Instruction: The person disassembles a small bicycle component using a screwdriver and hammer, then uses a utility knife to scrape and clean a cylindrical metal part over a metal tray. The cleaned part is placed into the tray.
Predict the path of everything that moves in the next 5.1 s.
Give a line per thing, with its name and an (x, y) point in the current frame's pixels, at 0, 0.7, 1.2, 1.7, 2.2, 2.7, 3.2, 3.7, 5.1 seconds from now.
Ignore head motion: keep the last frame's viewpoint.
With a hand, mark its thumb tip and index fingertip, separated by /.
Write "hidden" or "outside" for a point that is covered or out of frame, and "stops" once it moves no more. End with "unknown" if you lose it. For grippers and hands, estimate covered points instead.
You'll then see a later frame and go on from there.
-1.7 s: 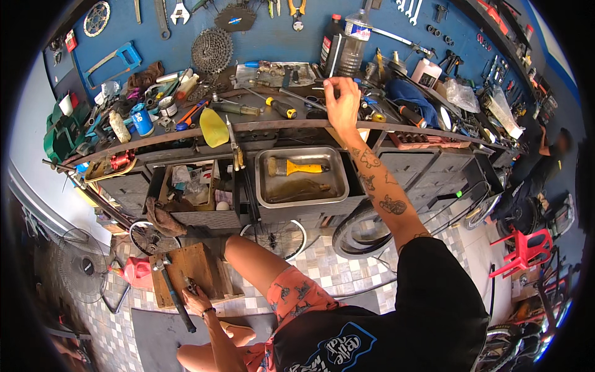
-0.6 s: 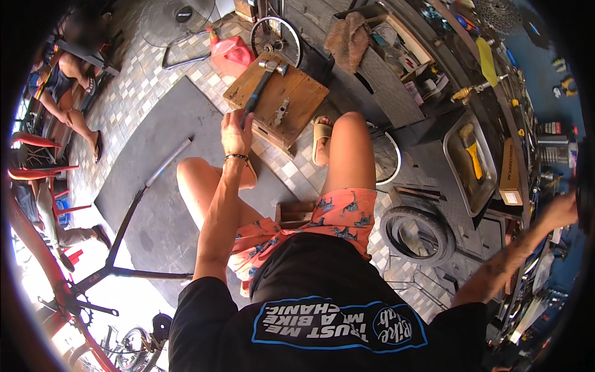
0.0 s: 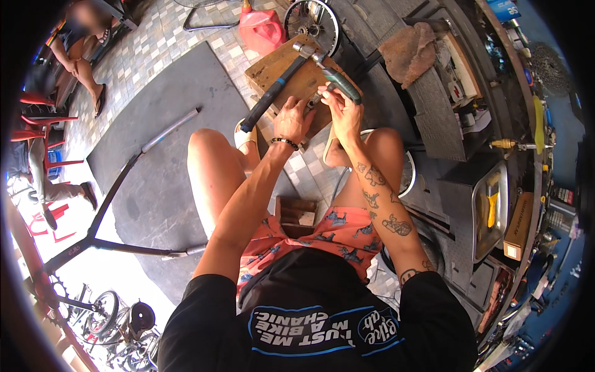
hammer with black and blue handle: (276, 87) (284, 79) (288, 113) (295, 130) (294, 127) (281, 104) (278, 82) stops
green T-handle driver: (340, 84) (312, 99) (308, 98) (307, 103) (306, 107) (309, 98) (347, 71) (327, 84) (328, 88)
red and silver bicycle pedal: (311, 103) hidden hidden hidden hidden (323, 111) (323, 111) (300, 87) (312, 100)
left hand: (313, 112)/(307, 101) (268, 110)/(257, 92) (267, 169)/(258, 144) (276, 173)/(264, 145) (278, 172)/(265, 144) (277, 150)/(259, 130) (284, 101)/(269, 92) (271, 85)/(272, 87) (308, 104)/(302, 94)
right hand: (327, 93)/(326, 84) (311, 104)/(314, 98) (307, 103)/(312, 99) (305, 101)/(313, 100) (306, 103)/(313, 99) (307, 103)/(313, 98) (333, 84)/(340, 84) (320, 96)/(327, 95) (314, 96)/(318, 90)

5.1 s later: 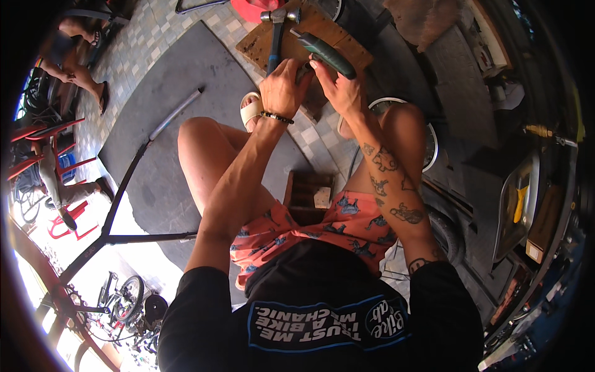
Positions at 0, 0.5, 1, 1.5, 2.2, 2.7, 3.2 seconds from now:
green T-handle driver: (326, 54) (360, 37) (334, 46) stops
red and silver bicycle pedal: (303, 72) (309, 61) (288, 58) (266, 74) hidden hidden (544, 56)
left hand: (309, 74)/(301, 63) (307, 64)/(296, 58) (272, 55)/(282, 55) (253, 68)/(267, 61) unknown
right hand: (313, 64)/(317, 57) (331, 47)/(333, 42) (334, 59)/(336, 58) (327, 83)/(328, 84) (386, 213)/(388, 205) (432, 241)/(429, 233) (537, 293)/(541, 293)

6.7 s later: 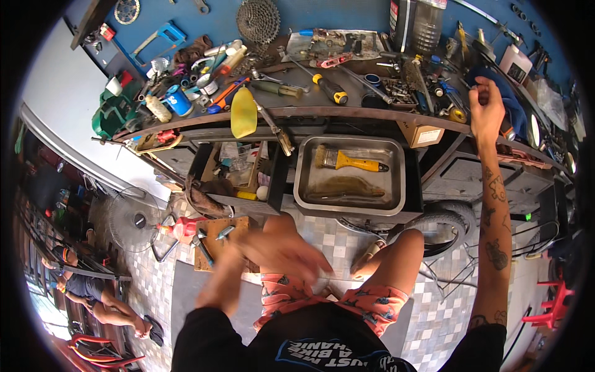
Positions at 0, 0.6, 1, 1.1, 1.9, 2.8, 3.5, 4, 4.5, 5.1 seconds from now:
orange and blue utility knife: (226, 94) (231, 90) (245, 111) (296, 174) (330, 213) (336, 215) stops
small cylindrical metal bushing: (475, 87) (477, 86) (471, 138) (427, 167) (362, 190) (363, 195) (363, 197) (364, 193) (361, 193) (362, 187)
left hand: (310, 270)/(327, 261) (233, 91)/(231, 81) (232, 125)/(251, 103) (277, 181)/(306, 162) (329, 218)/(339, 200) (332, 216)/(343, 204) (329, 213)/(343, 205) (332, 217)/(340, 196) (332, 222)/(340, 200) (335, 223)/(342, 200)
right hand: (476, 87)/(478, 81) (477, 87)/(478, 82) (475, 143)/(476, 130) (425, 174)/(427, 161) (364, 198)/(365, 184) (365, 202)/(364, 190) (365, 202)/(362, 193) (365, 198)/(364, 189) (362, 201)/(364, 188) (363, 196)/(365, 182)

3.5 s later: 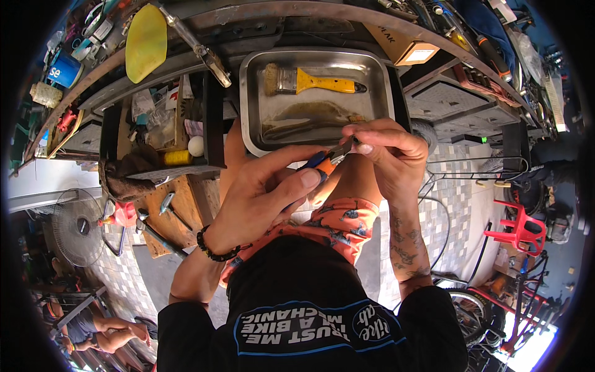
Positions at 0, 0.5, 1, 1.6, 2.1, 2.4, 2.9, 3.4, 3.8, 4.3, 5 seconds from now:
orange and blue utility knife: (314, 166) (309, 167) (312, 169) (315, 171) (313, 172) (315, 170) (314, 175) (309, 175) (311, 178) (309, 179) (306, 181)
small cylindrical metal bushing: (356, 141) (357, 136) (357, 137) (355, 128) (352, 131) (354, 135) (357, 139) (359, 145) (360, 149) (359, 149) (357, 152)
left hand: (312, 174)/(323, 152) (316, 178)/(320, 143) (318, 185)/(322, 149) (324, 186)/(324, 148) (320, 184)/(322, 150) (315, 183)/(319, 155) (323, 193)/(325, 150) (310, 194)/(317, 151) (313, 195)/(321, 150) (312, 199)/(319, 154) (312, 201)/(318, 156)
right hand: (359, 147)/(357, 136) (358, 142)/(359, 131) (358, 148)/(363, 131) (356, 139)/(361, 121) (358, 141)/(362, 124) (355, 143)/(367, 130) (361, 149)/(362, 130) (364, 157)/(363, 138) (360, 161)/(363, 143) (362, 163)/(372, 141) (358, 164)/(367, 145)

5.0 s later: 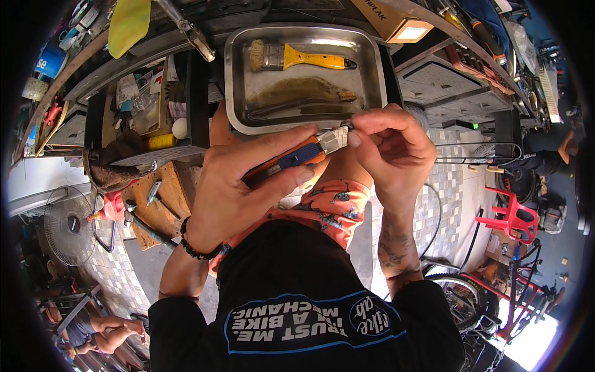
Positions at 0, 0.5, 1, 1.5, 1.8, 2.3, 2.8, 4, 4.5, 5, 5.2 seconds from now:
orange and blue utility knife: (295, 157) (297, 158) (297, 162) (300, 165) (299, 165) (299, 164) (305, 171) (304, 178) (300, 174) stops
small cylindrical metal bushing: (348, 125) (350, 129) (347, 130) (352, 135) (352, 137) (353, 134) (358, 139) (356, 147) (357, 147) (356, 142) (357, 141)
left hand: (301, 178)/(307, 129) (301, 177)/(309, 127) (300, 179)/(307, 131) (303, 184)/(310, 138) (305, 181)/(314, 136) (303, 178)/(311, 133) (312, 187)/(318, 139) (309, 197)/(319, 153) (302, 189)/(309, 154) (306, 186)/(315, 153) (305, 187)/(315, 153)
right hand: (350, 138)/(359, 117) (350, 143)/(347, 115) (354, 139)/(347, 115) (357, 150)/(355, 124) (355, 148)/(354, 130) (353, 144)/(353, 129) (358, 151)/(358, 132) (358, 155)/(355, 138) (362, 153)/(356, 137) (361, 148)/(361, 134) (361, 148)/(361, 134)

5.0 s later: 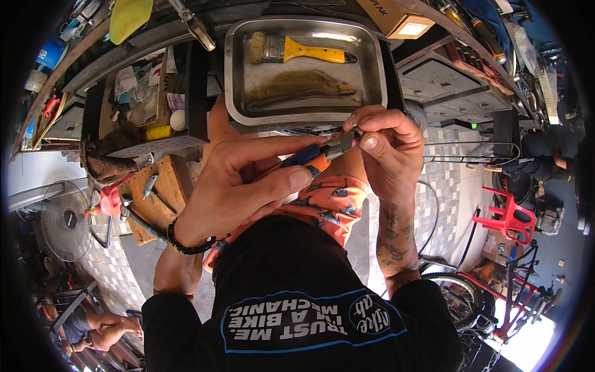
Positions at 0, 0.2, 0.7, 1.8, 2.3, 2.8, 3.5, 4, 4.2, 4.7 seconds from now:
left hand: (306, 177)/(315, 144) (305, 177)/(314, 144) (300, 174)/(312, 149) (310, 187)/(317, 140) (306, 182)/(314, 151) (313, 185)/(314, 137) (312, 192)/(320, 144) (313, 193)/(320, 146) (313, 193)/(320, 146) (308, 194)/(316, 153)

